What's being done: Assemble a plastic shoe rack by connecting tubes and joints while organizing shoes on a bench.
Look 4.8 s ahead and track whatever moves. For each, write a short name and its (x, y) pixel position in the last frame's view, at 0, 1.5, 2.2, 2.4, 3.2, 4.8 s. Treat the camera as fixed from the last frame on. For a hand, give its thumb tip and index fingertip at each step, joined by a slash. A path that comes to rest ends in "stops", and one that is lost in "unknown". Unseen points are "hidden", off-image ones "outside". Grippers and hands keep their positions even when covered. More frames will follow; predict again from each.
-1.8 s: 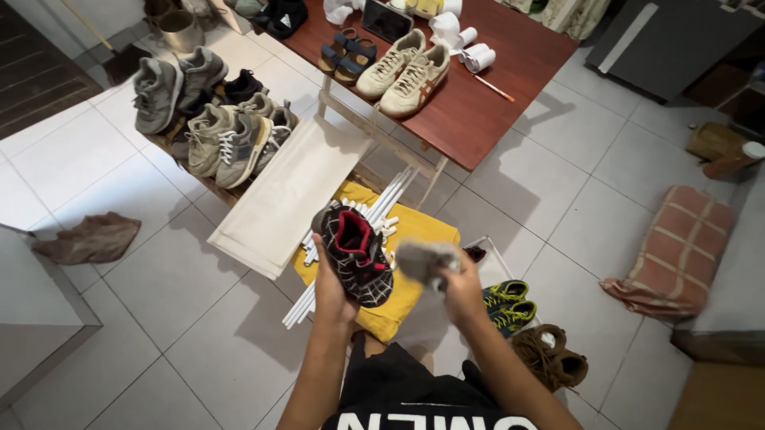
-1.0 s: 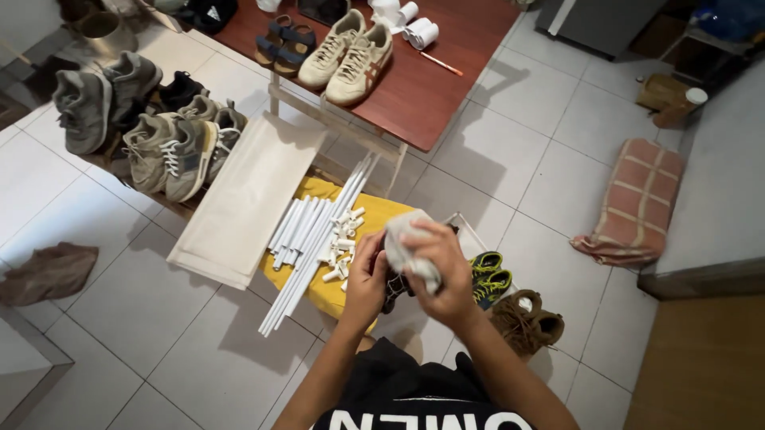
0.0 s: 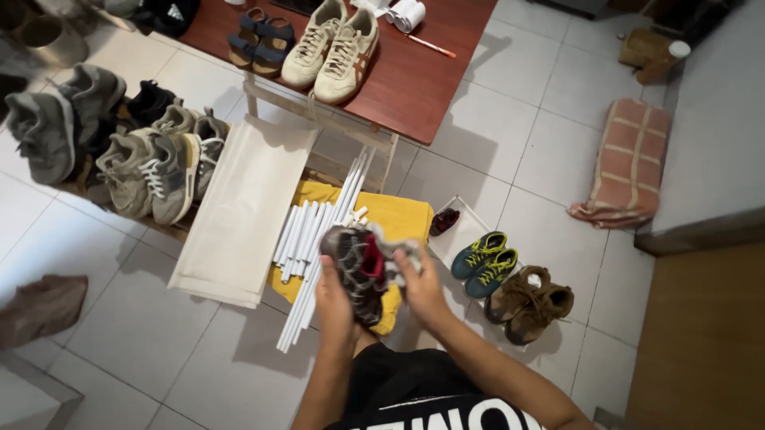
small black and red child's shoe: (356, 272) (301, 206) (429, 243) (463, 243) (454, 249) (464, 237)
grey cleaning cloth: (398, 257) (330, 234) (438, 297) (459, 284) (435, 273) (471, 307)
left hand: (329, 259)/(353, 253) (263, 182)/(297, 184) (405, 226)/(414, 229) (417, 262)/(411, 247) (406, 271)/(404, 253) (347, 416)/(348, 408)
right hand: (393, 250)/(394, 244) (349, 242)/(332, 242) (435, 262)/(434, 265) (463, 256)/(466, 261) (447, 258)/(447, 258) (464, 280)/(461, 283)

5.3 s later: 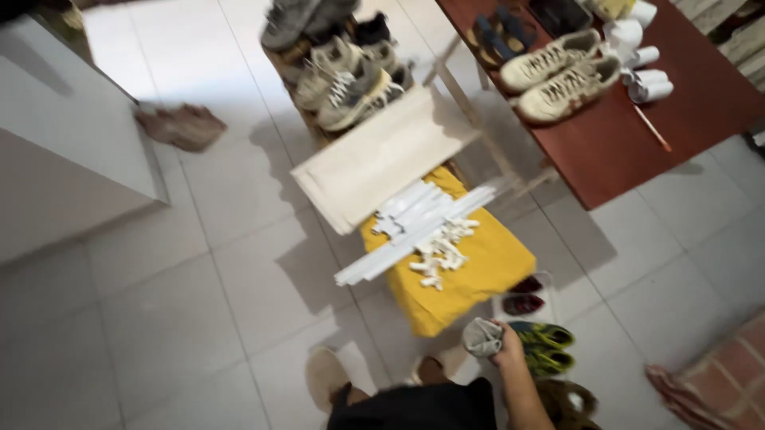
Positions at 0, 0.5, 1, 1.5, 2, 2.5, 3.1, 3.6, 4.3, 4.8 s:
grey cleaning cloth: (482, 338) (329, 287) (285, 259) (292, 196) (312, 102) hidden hidden hidden hidden hidden
right hand: (490, 316)/(488, 317) (344, 262)/(336, 269) (305, 232)/(299, 238) (325, 194)/(325, 195) (390, 216)/(390, 218) (420, 139)/(417, 140) outside outside outside outside

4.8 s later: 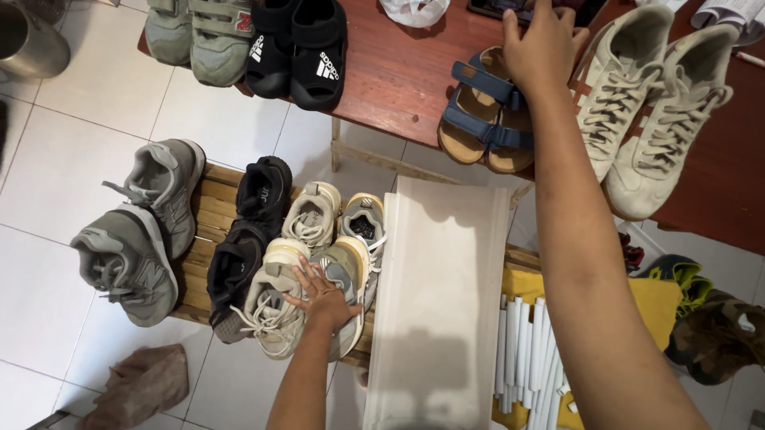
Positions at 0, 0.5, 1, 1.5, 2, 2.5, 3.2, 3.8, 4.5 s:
left hand: (362, 309)/(318, 271) (364, 308)/(317, 268) (361, 309)/(319, 270) (367, 301)/(319, 261) (365, 299)/(314, 261) stops
right hand: (510, 14)/(527, 1) (521, 14)/(529, 7) (567, 57)/(559, 45) (432, 346)/(440, 324) stops

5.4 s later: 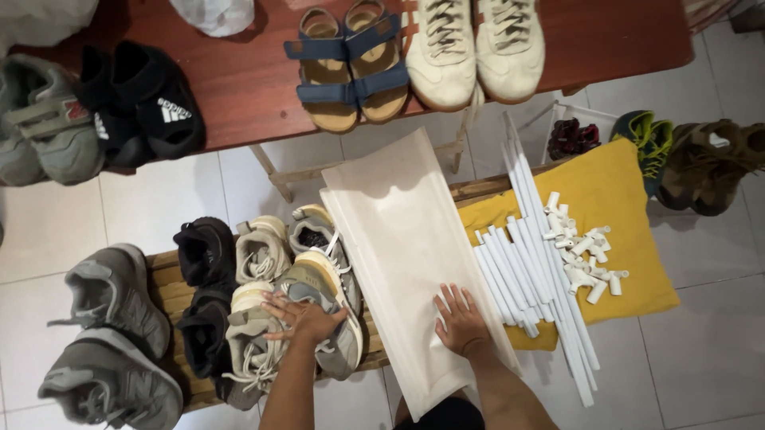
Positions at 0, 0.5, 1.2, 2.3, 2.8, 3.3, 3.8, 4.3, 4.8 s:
white plastic connector joint: hidden hidden hidden hidden hidden (588, 281) (521, 386) (447, 424) (427, 423)
left hand: (352, 308)/(285, 298) (353, 312)/(298, 302) (353, 306)/(286, 300) (394, 409)/(373, 398) (396, 400)/(386, 396) (424, 414)/(411, 400) (504, 358)/(509, 359) (435, 410)/(443, 407) (412, 408)/(423, 415)
right hand: (437, 319)/(433, 294) (440, 320)/(437, 296) (440, 321)/(436, 296) (465, 327)/(458, 310) (576, 293)/(575, 279) (577, 291)/(582, 272) (533, 407)/(523, 378) (534, 291)/(535, 273) (538, 287)/(540, 273)

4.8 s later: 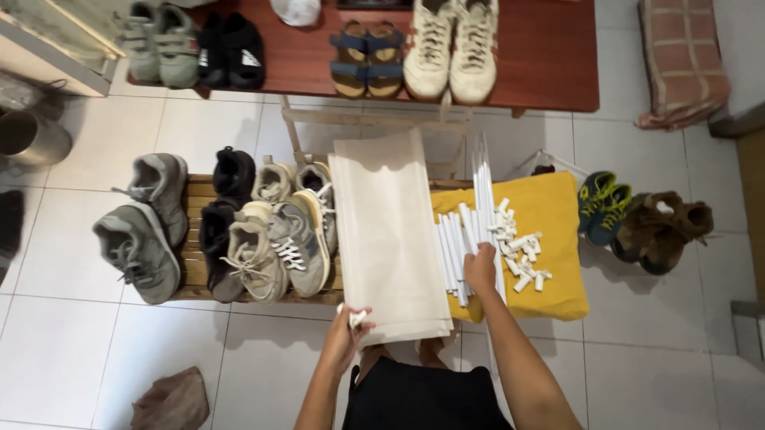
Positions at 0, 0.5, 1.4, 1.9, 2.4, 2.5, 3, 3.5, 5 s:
white plastic connector joint: (356, 319) (336, 265) (272, 260) (251, 254) (261, 256) (256, 259) (242, 268) (243, 264) (230, 268)
short white plastic tube: (477, 234) (375, 300) (336, 289) (315, 287) (312, 299) (311, 302) (316, 302) (300, 305) (293, 317)
left hand: (348, 305)/(355, 313) (326, 237)/(340, 257) (262, 256)/(276, 246) (268, 259)/(268, 243) (262, 241)/(266, 243) (258, 239)/(258, 252) (249, 239)/(256, 265) (242, 230)/(257, 263) (212, 230)/(247, 262)
right hand: (472, 255)/(477, 247) (388, 315)/(383, 305) (351, 312)/(349, 295) (329, 309)/(323, 287) (326, 320)/(320, 296) (324, 324)/(320, 304) (330, 329)/(328, 303) (327, 330)/(320, 305) (315, 341)/(316, 316)

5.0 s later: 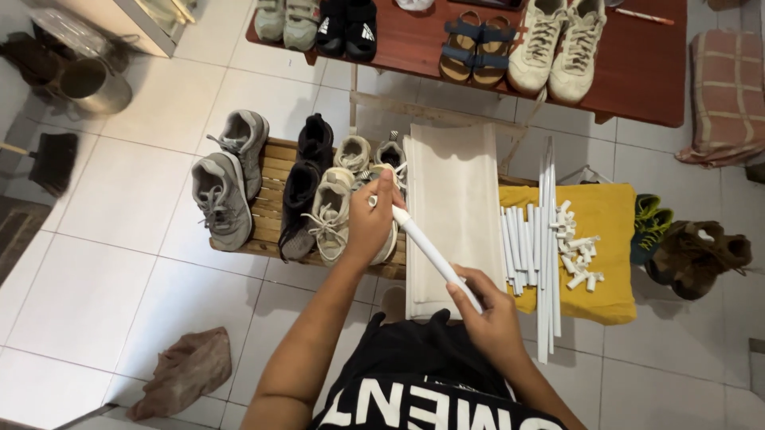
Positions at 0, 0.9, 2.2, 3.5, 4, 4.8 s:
white plastic connector joint: (392, 210) (374, 197) (396, 191) (394, 263) (409, 237) (412, 244)
short white plastic tube: (440, 263) (418, 248) (436, 237) (438, 286) (450, 274) (445, 277)
left hand: (389, 173)/(403, 208) (377, 158)/(385, 196) (406, 167)/(413, 188) (404, 240)/(400, 256) (423, 202)/(403, 227) (424, 221)/(425, 236)
right hand: (450, 289)/(447, 268) (430, 280)/(434, 254) (443, 263)/(446, 245) (464, 304)/(461, 280) (457, 300)/(459, 271) (459, 295)/(450, 282)

